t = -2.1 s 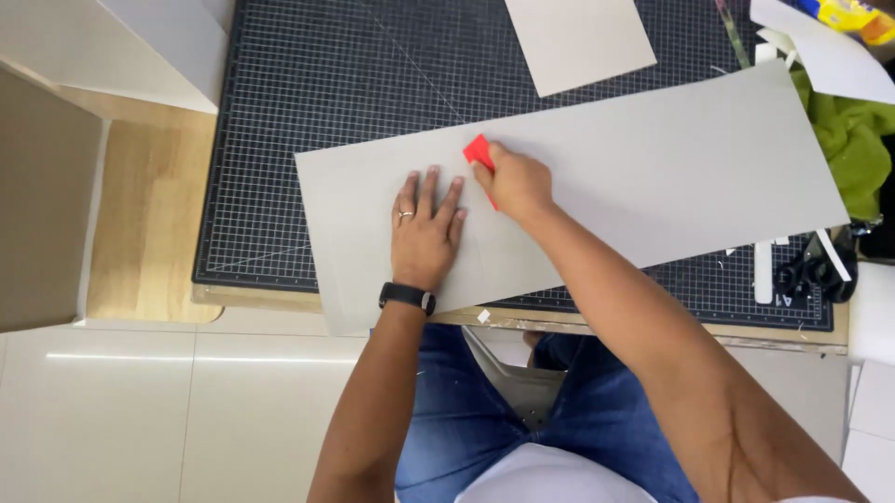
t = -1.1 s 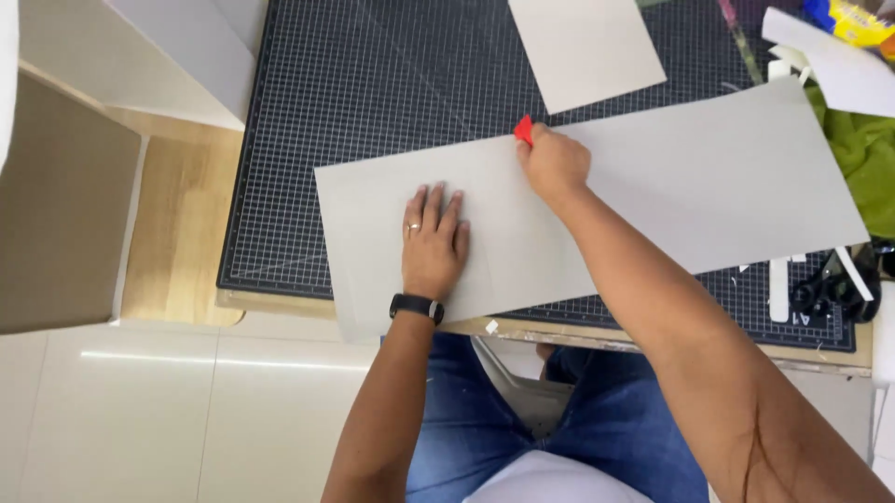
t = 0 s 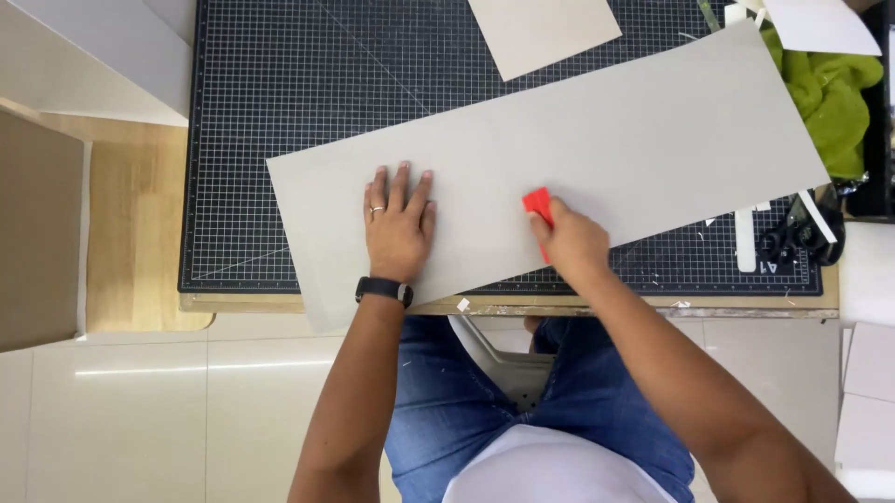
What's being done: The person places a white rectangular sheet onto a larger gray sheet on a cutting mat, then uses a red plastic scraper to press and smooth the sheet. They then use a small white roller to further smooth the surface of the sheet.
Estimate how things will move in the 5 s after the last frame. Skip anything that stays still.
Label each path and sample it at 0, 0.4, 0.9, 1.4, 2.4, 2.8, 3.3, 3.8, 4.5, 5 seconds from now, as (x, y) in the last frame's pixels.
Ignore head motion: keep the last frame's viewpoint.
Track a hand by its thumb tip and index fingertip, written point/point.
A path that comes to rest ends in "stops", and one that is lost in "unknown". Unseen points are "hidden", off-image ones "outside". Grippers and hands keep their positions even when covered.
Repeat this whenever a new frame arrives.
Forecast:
red plastic scraper: (541, 219) (538, 251) (518, 187) (507, 147) (486, 158) (471, 121) (427, 131) (471, 120) (447, 140) (442, 148)
left hand: (433, 208)/(431, 178) (490, 190)/(475, 153) (491, 191)/(475, 155) (489, 190)/(473, 152) (456, 213)/(438, 173) (453, 213)/(438, 175) (452, 211)/(438, 173) (452, 212)/(436, 175) (452, 211)/(427, 173) (444, 208)/(425, 175)
right hand: (527, 224)/(541, 224) (531, 244)/(546, 246) (508, 183)/(528, 188) (498, 148)/(518, 150) (494, 167)/(483, 153) (474, 125)/(466, 111) (435, 136)/(426, 123) (477, 133)/(472, 119) (448, 143)/(443, 138) (450, 151)/(441, 144)

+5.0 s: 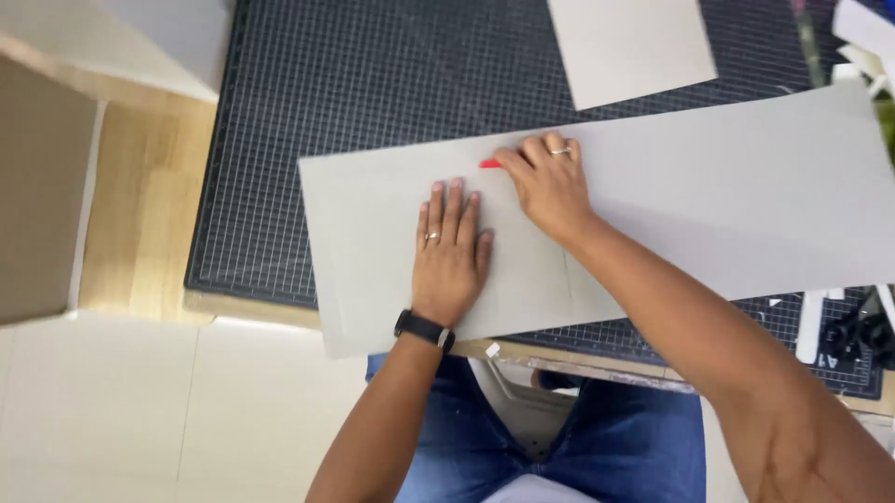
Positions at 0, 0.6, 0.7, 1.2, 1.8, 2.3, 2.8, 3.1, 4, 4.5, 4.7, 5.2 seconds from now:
red plastic scraper: (498, 163) (530, 283) (535, 264) (545, 301) (519, 311) (501, 306) (544, 237) (531, 115) (550, 311) (511, 311) (512, 310) (486, 135)
left hand: (490, 232)/(475, 192) (484, 227)/(473, 190) (484, 228)/(473, 190) (482, 227)/(474, 190) (485, 228)/(473, 189) (485, 230)/(473, 190) (492, 238)/(474, 195) (492, 237)/(475, 196) (493, 239)/(476, 197) (488, 238)/(475, 199) (471, 266)/(461, 225) (475, 310)/(475, 271)
right hand: (506, 168)/(497, 158) (540, 287)/(532, 277) (543, 282)/(535, 274) (554, 304)/(549, 295) (522, 312)/(516, 303) (511, 303)/(503, 295) (549, 243)/(547, 234) (536, 132)/(534, 115) (564, 313)/(555, 302) (523, 311)/(516, 303) (520, 307)/(516, 299) (494, 146)/(490, 135)

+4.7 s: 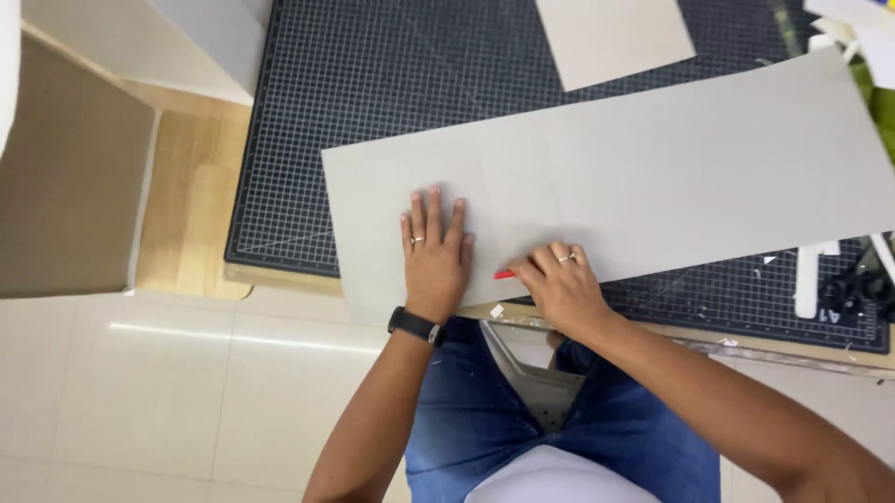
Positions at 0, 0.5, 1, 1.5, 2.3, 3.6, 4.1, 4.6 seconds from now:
long gray paper sheet: (604, 190) (604, 190) (604, 190) (604, 190) (595, 190) (594, 226) (580, 217) (533, 223)
red plastic scraper: (510, 274) (479, 120) (516, 258) (473, 107) (668, 286) (710, 276) outside (817, 208)
left hand: (472, 237)/(461, 200) (476, 276)/(474, 237) (476, 277)/(474, 241) (477, 278)/(476, 240) (518, 341)/(497, 261) (461, 317)/(486, 293) (358, 236)/(377, 227) (383, 156)/(387, 108)
right hand: (518, 270)/(514, 264) (489, 131)/(485, 122) (523, 260)/(520, 256) (483, 117)/(484, 117) (651, 287)/(658, 271) (688, 278)/(699, 259) outside (813, 214)/(826, 186)

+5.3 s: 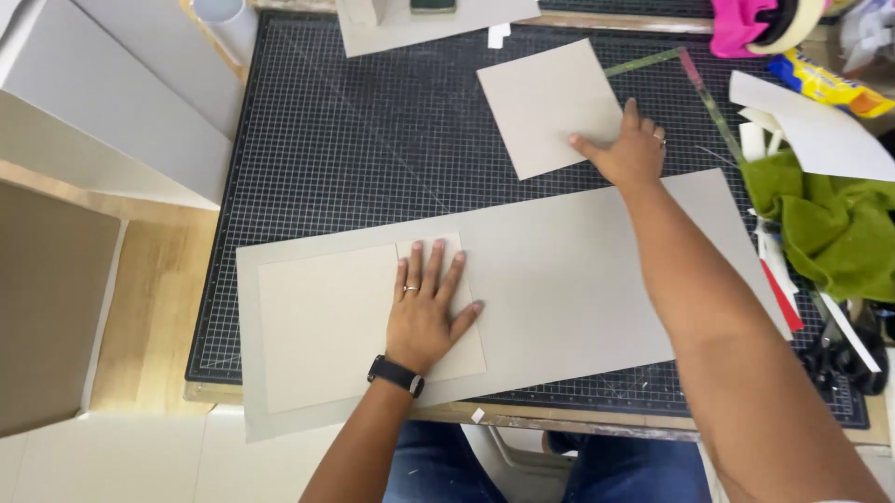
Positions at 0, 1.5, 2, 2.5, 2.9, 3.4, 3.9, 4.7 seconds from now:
white rectangular board: (551, 109) (541, 286) (541, 286) (537, 286) (541, 272) (549, 286) stops
left hand: (482, 307)/(463, 254) (476, 288)/(469, 258) (476, 289)/(469, 259) (478, 296)/(468, 259) (478, 297)/(464, 256) (474, 294)/(468, 258) (478, 296)/(470, 262) (482, 301)/(474, 263)
right hand: (576, 142)/(635, 103) (569, 322)/(614, 269) (568, 322)/(613, 269) (565, 323)/(611, 270) (581, 303)/(616, 253) (542, 254)/(534, 218) (537, 252)/(526, 214) (602, 313)/(627, 283)

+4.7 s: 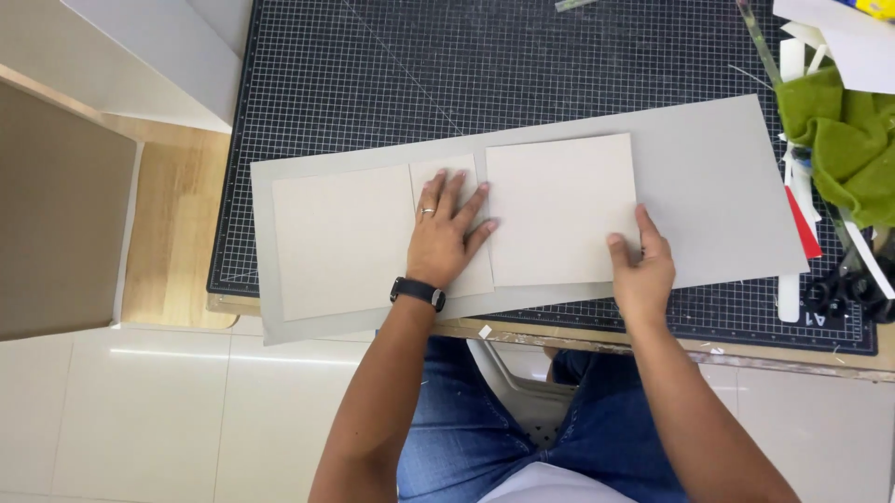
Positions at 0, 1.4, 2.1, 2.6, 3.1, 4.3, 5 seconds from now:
small white roller with yellow handle: hidden outside outside outside outside (611, 190) (578, 244)
left hand: (495, 224)/(488, 186) (531, 245)/(528, 207) (524, 243)/(531, 208) (530, 245)/(530, 204) (513, 242)/(529, 206) (531, 261)/(517, 208) (533, 267)/(502, 188)
right hand: (616, 236)/(644, 206) outside outside outside outside (625, 220)/(620, 197) (587, 265)/(583, 245)

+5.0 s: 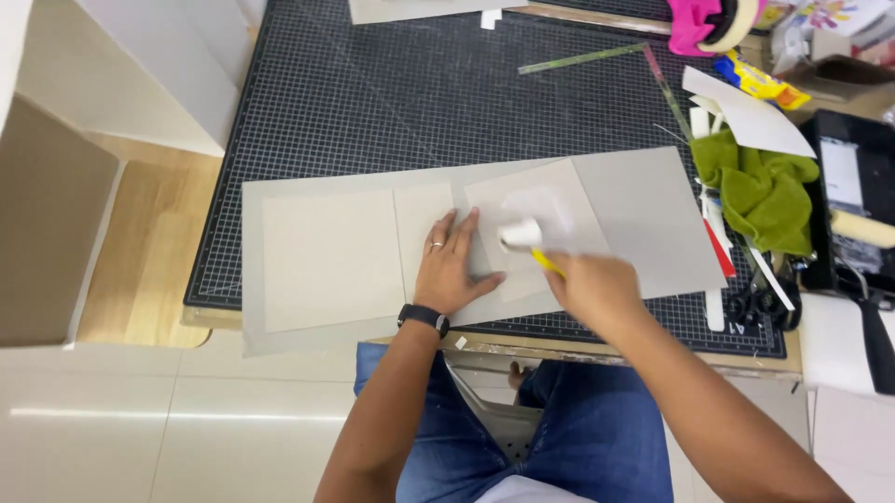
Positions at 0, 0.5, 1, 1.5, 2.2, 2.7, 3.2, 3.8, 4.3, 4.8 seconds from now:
white rectangular board: (537, 231) (537, 231) (537, 231) (537, 231) (568, 265) (561, 254) stops
small white roller with yellow handle: (540, 257) (512, 215) (520, 262) (512, 241) (597, 240) (620, 280) (625, 250) (636, 309) (634, 278) (631, 249)
left hand: (500, 282)/(474, 211) (502, 288)/(462, 206) (502, 289)/(459, 205) (501, 289)/(459, 204) (512, 309)/(514, 280) (539, 308)/(534, 305) stops
right hand: (548, 274)/(544, 259) (522, 241)/(518, 228) (530, 271)/(525, 261) (521, 253)/(516, 243) (614, 262)/(605, 244) (629, 300)/(629, 287) (633, 275)/(632, 259) (646, 329)/(641, 309) (646, 290)/(640, 274) (641, 267)/(639, 253)

